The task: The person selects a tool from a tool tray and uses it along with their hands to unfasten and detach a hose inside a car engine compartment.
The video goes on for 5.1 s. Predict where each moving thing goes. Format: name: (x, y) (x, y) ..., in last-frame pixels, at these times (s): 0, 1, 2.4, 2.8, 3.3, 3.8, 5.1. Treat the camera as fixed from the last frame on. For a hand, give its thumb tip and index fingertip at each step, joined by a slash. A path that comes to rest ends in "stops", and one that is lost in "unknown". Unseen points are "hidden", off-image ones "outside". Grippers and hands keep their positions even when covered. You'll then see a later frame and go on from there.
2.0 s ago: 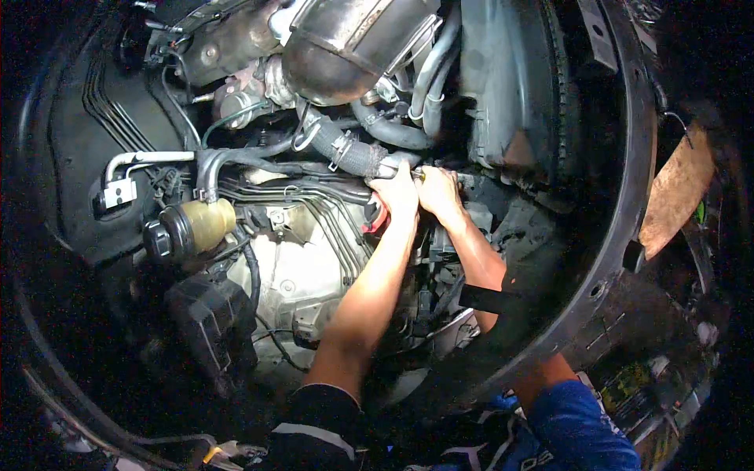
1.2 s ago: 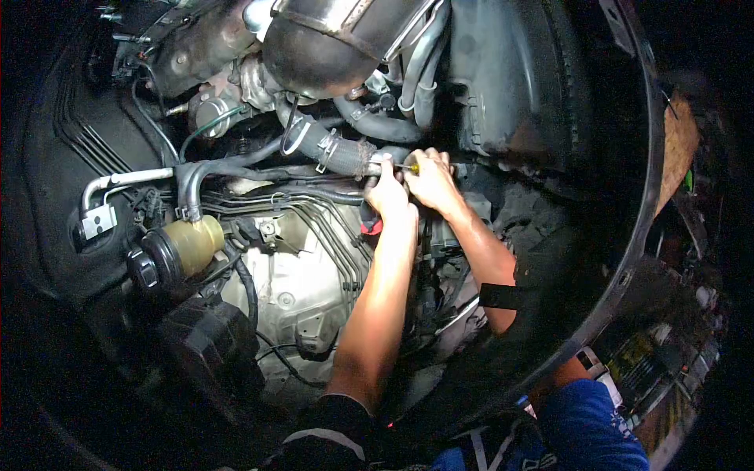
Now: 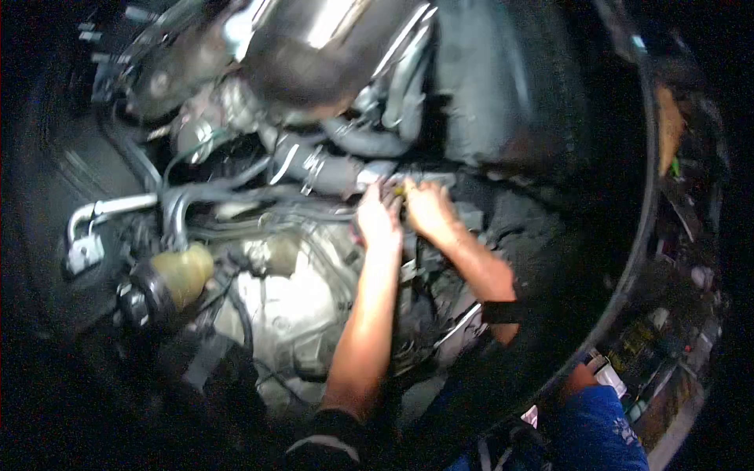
small yellow-handled screwdriver: (399, 190) hidden (387, 185) (385, 190) (380, 186) (381, 187) (370, 185)
left hand: (372, 184)/(387, 181) (424, 179)/(398, 184) (370, 180)/(355, 177) (368, 183)/(357, 179) (364, 181)/(353, 175) stops
right hand: (407, 200)/(409, 183) (409, 178)/(414, 179) (398, 185)/(401, 185) (398, 190)/(403, 190) (395, 181)/(399, 182) (394, 182)/(397, 183) (375, 185)/(386, 183)

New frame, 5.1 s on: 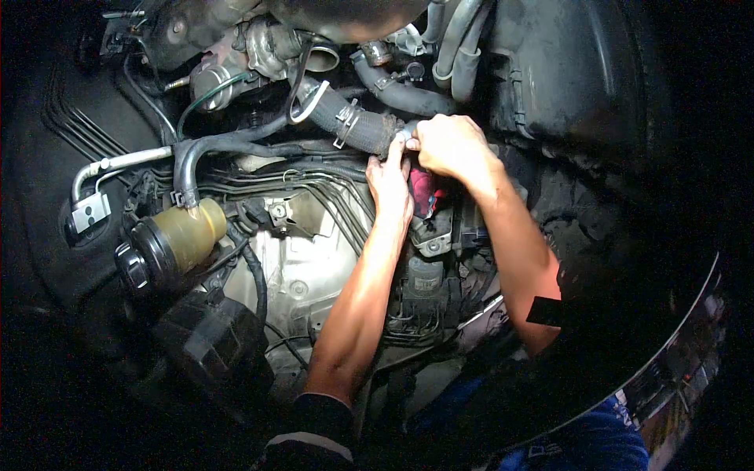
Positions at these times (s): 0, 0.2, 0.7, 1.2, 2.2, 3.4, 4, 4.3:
small yellow-handled screwdriver: (410, 145) hidden hidden hidden (396, 169) (402, 170) stops
left hand: (397, 140)/(390, 137) (397, 140)/(393, 139) (394, 144)/(394, 141) (395, 154)/(392, 157) (395, 155)/(390, 151) (392, 160)/(388, 162) (394, 152)/(409, 160) (398, 156)/(410, 162)
right hand: (416, 146)/(427, 145) (412, 148)/(423, 148) (403, 154)/(420, 156) (403, 165)/(411, 169) (399, 167)/(403, 173) (411, 194)/(415, 185) (403, 183)/(408, 177) (403, 178)/(405, 175)

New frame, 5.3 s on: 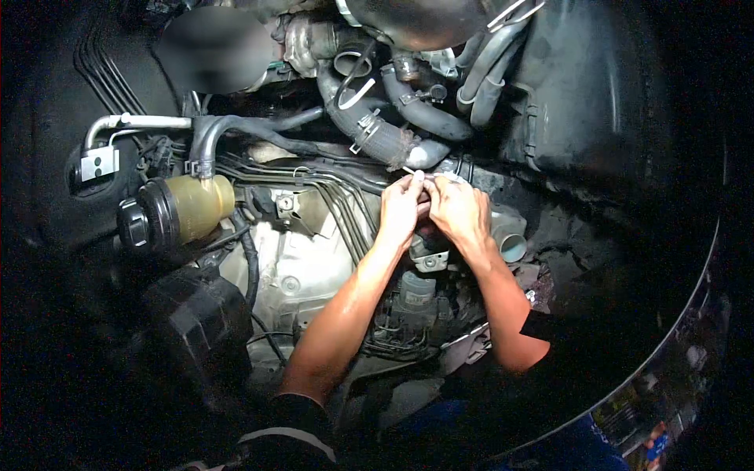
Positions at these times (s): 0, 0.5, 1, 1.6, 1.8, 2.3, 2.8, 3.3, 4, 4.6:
left hand: (420, 171)/(432, 179) (410, 163)/(421, 175) (408, 162)/(405, 156) (410, 167)/(405, 164) (409, 167)/(402, 166) (412, 168)/(405, 177) (464, 183)/(454, 162) (464, 178)/(460, 151) (406, 176)/(423, 181) (412, 164)/(426, 174)
right hand: (431, 184)/(438, 186) (424, 175)/(429, 181) (417, 173)/(426, 180) (409, 178)/(417, 190) (409, 179)/(414, 192) (417, 192)/(430, 190) (424, 202)/(430, 199) (430, 206)/(436, 208) (419, 189)/(419, 190) (416, 184)/(422, 191)

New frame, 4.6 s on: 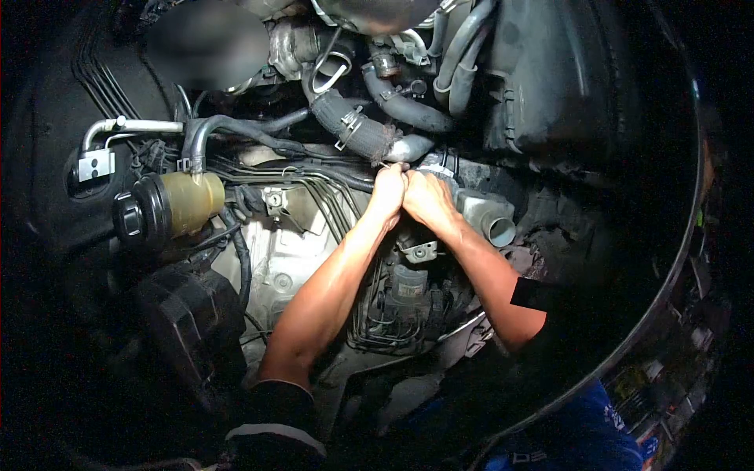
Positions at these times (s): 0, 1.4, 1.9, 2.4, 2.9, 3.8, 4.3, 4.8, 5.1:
small yellow-handled screwdriver: (403, 172) (387, 167) (382, 169) (396, 178) (397, 177) (409, 167) (415, 176) (425, 167) (416, 174)
left hand: (397, 158)/(411, 168) (372, 116)/(369, 119) (371, 123)/(372, 124) (387, 159)/(400, 169) (388, 157)/(402, 165) (358, 136)/(364, 138) (365, 122)/(371, 120) (368, 115)/(371, 118) (361, 133)/(385, 148)
right hand: (402, 176)/(409, 184) (392, 168)/(412, 189) (389, 167)/(413, 187) (399, 182)/(403, 185) (396, 181)/(399, 187) (419, 176)/(425, 188) (419, 189)/(426, 195) (426, 186)/(433, 173) (417, 190)/(421, 170)

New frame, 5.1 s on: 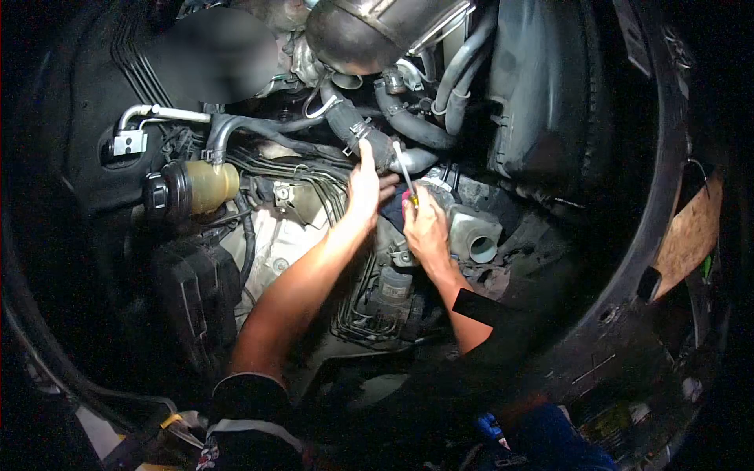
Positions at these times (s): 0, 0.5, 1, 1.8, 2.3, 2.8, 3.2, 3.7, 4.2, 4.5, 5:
small yellow-handled screwdriver: (410, 186) (337, 158) hidden hidden hidden hidden hidden hidden hidden hidden hidden
red and dark blue work glove: (398, 205) (397, 220) (401, 242) (397, 229) (396, 209) (397, 165) (395, 151) (394, 144) stops
left hand: (365, 143)/(386, 159) (346, 186)/(337, 181) unknown
right hand: (409, 201)/(415, 182) (388, 238)/(392, 217) (415, 276)/(416, 257) (409, 204)/(416, 187) (405, 197)/(406, 185) (402, 152)/(408, 141) (397, 137)/(396, 141) (392, 122)/(400, 143) (400, 130)/(407, 146) (400, 140)/(403, 136) (399, 140)/(404, 141)

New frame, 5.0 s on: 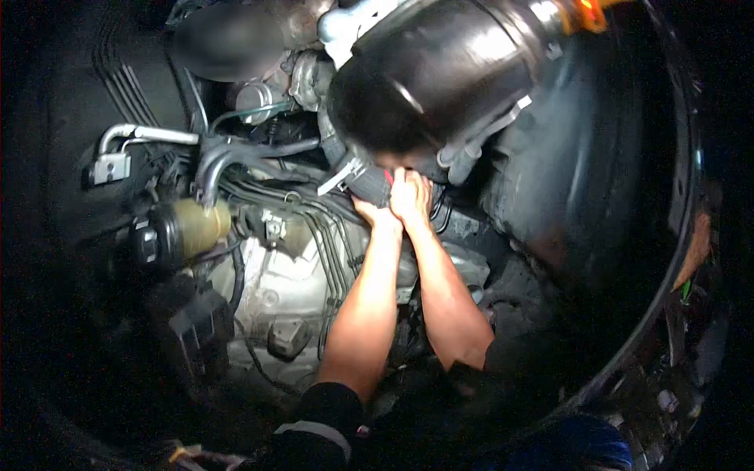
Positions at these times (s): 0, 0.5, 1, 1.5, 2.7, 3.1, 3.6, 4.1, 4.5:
red and dark blue work glove: (390, 178) (393, 180) (393, 182) (393, 184) (410, 273) (407, 280) (405, 291) (410, 312) (425, 346)
left hand: (349, 181)/(367, 164) (355, 191)/(370, 171) (352, 189)/(369, 171) (358, 191)/(380, 174) (389, 188)/(381, 184) (401, 193)/(396, 188) (399, 192)/(375, 197) (393, 194)/(388, 193) (398, 198)/(395, 195)
right hand: (396, 176)/(400, 175) (400, 176)/(404, 174) (403, 171)/(405, 170) (404, 178)/(406, 180) (382, 288)/(390, 285) (386, 308)/(382, 285) (391, 328)/(378, 305) (421, 359)/(396, 340) (446, 377)/(438, 359)

